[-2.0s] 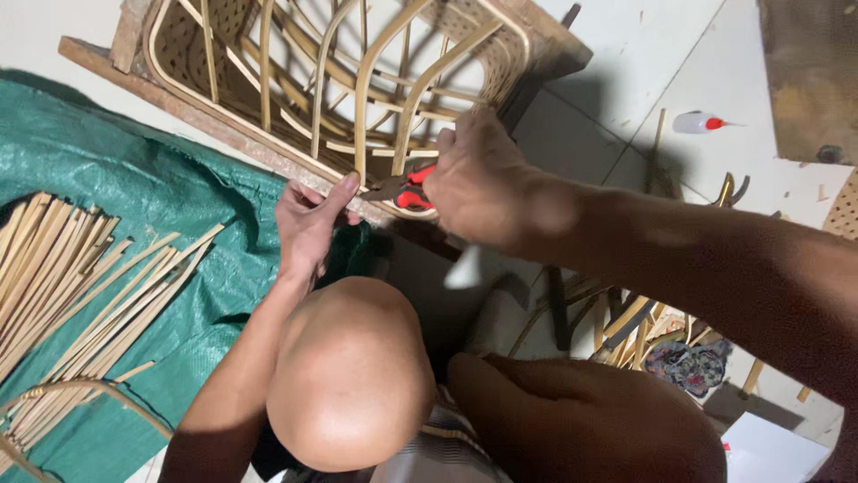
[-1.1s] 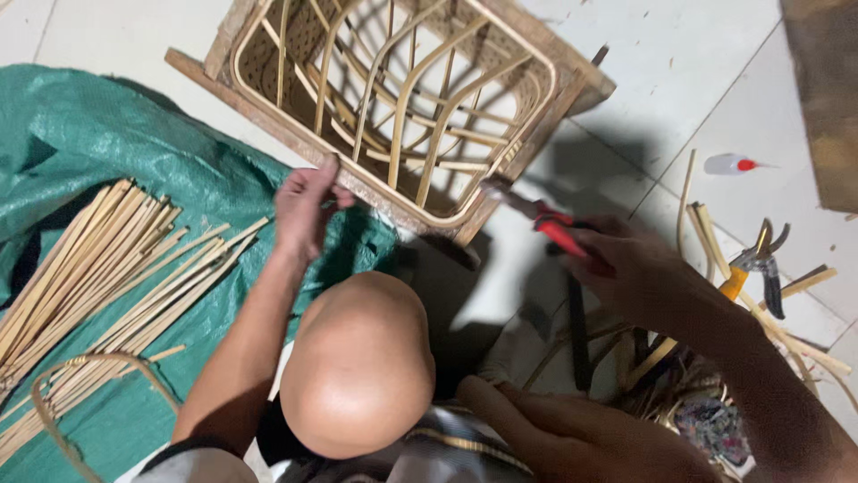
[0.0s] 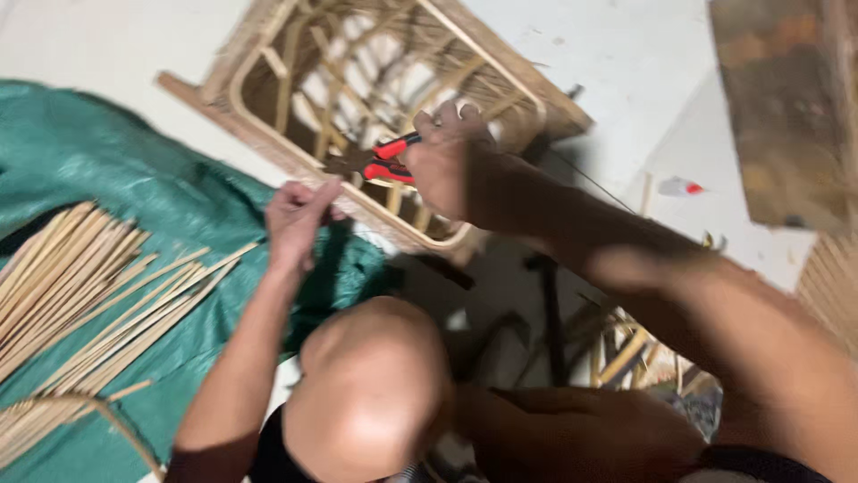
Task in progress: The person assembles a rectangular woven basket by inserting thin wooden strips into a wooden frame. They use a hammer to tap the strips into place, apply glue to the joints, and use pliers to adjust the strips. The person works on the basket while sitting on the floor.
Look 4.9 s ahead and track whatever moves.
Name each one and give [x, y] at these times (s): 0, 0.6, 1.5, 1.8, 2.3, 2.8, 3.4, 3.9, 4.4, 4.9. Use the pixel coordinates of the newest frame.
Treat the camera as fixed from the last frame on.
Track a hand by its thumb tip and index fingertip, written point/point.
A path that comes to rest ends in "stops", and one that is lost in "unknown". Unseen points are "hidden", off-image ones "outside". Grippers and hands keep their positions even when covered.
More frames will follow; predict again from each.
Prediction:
wooden mold with densely ribbed woven basket: [382, 107] [395, 135] [384, 124] [373, 117] [390, 118] [380, 117] [372, 98] [373, 84] stops
red-handled pliers: [373, 161] [572, 265] [580, 257] stops
small glue bottle with red cap: [681, 186] [681, 186] [493, 266] [446, 257] [440, 246] [446, 232] [383, 201] [362, 182] [354, 165] [330, 164]
left hand: [333, 181]/[314, 198] [351, 230]/[343, 243] [392, 233]/[384, 243] [382, 225]/[378, 237] [385, 225]/[382, 237] [348, 201]/[346, 210] [297, 156]/[290, 170] [296, 162]/[297, 168] stops
right hand: [437, 180]/[430, 156] [570, 285]/[589, 287] [481, 284]/[491, 255] [436, 270]/[444, 243] [436, 262]/[444, 233] [445, 247]/[451, 219] [387, 215]/[392, 194] [370, 196]/[373, 173] [362, 178]/[366, 171] [344, 179]/[353, 167]

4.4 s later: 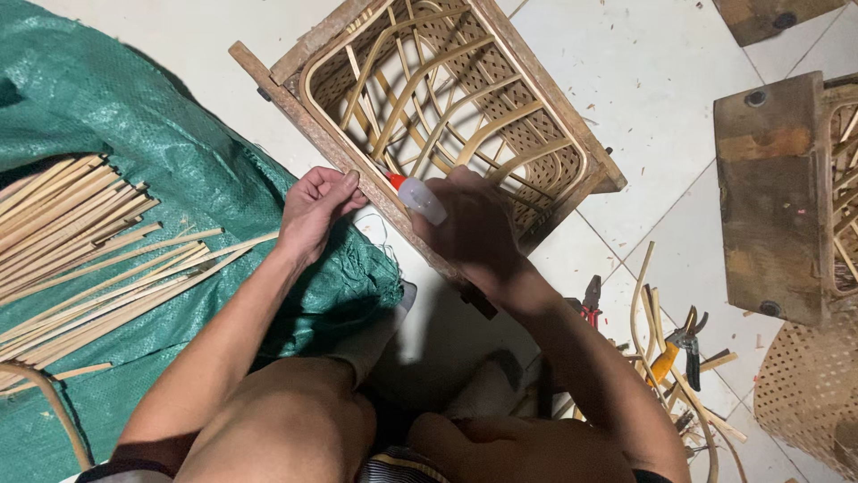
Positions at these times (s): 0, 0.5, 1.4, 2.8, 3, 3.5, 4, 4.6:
wooden mold with densely ribbed woven basket: [440, 114] [438, 115] [436, 115] [418, 119] [340, 67] [316, 51] [340, 73] [340, 73]
wooden mold with sparsely ribbed woven basket: [798, 199] [798, 199] [798, 199] [798, 199] [798, 199] [798, 199] [843, 248] [780, 196]
small glue bottle with red cap: [420, 199] [397, 192] [668, 283] [726, 295] stops
left hand: [348, 177]/[346, 181] [347, 176]/[345, 180] [278, 87]/[251, 65] [289, 87]/[258, 78] [287, 92]/[258, 77] [366, 126]/[349, 83] [424, 170]/[423, 149] [416, 170]/[414, 150]
right hand: [418, 209]/[422, 203] [399, 205]/[410, 196] [653, 277]/[669, 279] [508, 289]/[515, 250] [465, 246]/[461, 210] [511, 196]/[541, 154] [850, 161]/outside [784, 186]/[779, 204]

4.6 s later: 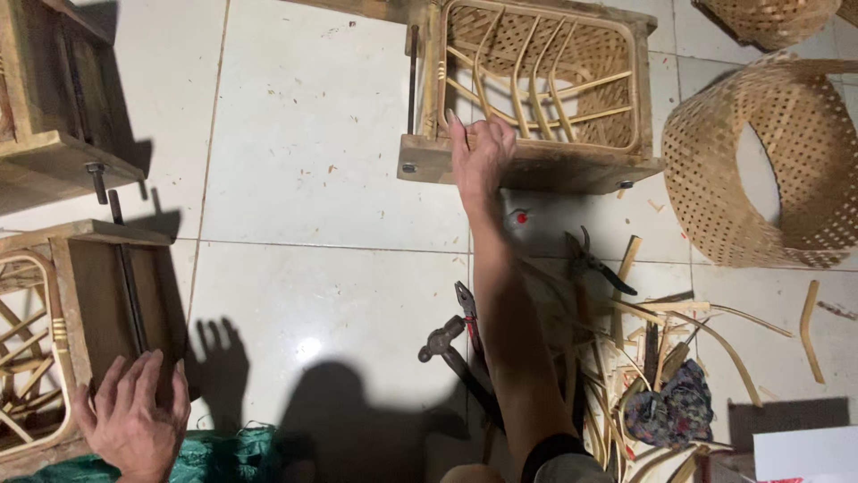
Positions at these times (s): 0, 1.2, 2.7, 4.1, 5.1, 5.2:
wooden mold with sparsely ribbed woven basket: [534, 87] [405, 260] [320, 295] [317, 254] [309, 242] [308, 250]
ball-peen hammer with dark handle: [465, 376] hidden [450, 347] [347, 149] [216, 326] [221, 388]
left hand: [176, 369]/[156, 360] [318, 347]/[309, 301] [234, 366]/[227, 350] [235, 336]/[222, 319] [179, 376]/[220, 352] [175, 393]/[221, 366]
right hand: [451, 123]/[467, 133] [413, 350]/[425, 356] [451, 347]/[442, 318] [336, 149]/[332, 133] [226, 341]/[218, 304] [241, 396]/[227, 354]

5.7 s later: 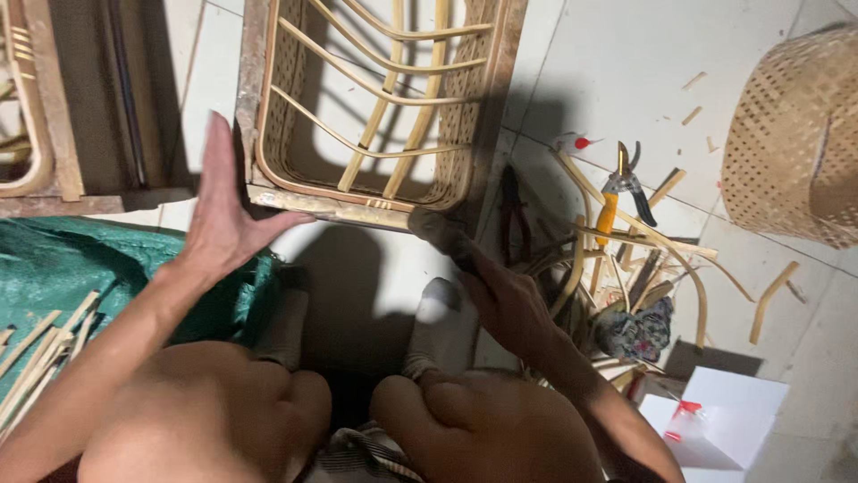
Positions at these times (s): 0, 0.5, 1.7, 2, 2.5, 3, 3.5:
wooden mold with sparsely ribbed woven basket: [378, 81] [378, 90] [372, 59] [380, 59] [383, 54] [381, 73] [374, 83]
ball-peen hammer with dark handle: [465, 258] [446, 243] [360, 96] [290, 114] [295, 136] [311, 67] [555, 164]
left hand: [304, 221]/[222, 120] [303, 219]/[220, 132] [299, 222]/[261, 165] [300, 213]/[293, 184] [304, 209]/[296, 182] [316, 220]/[307, 185] [330, 230]/[316, 194]
right hand: [463, 281]/[466, 242] [443, 261]/[444, 218] [360, 122]/[351, 77] [307, 137]/[296, 93] [303, 161]/[289, 118] [308, 86]/[309, 45] [545, 192]/[548, 159]

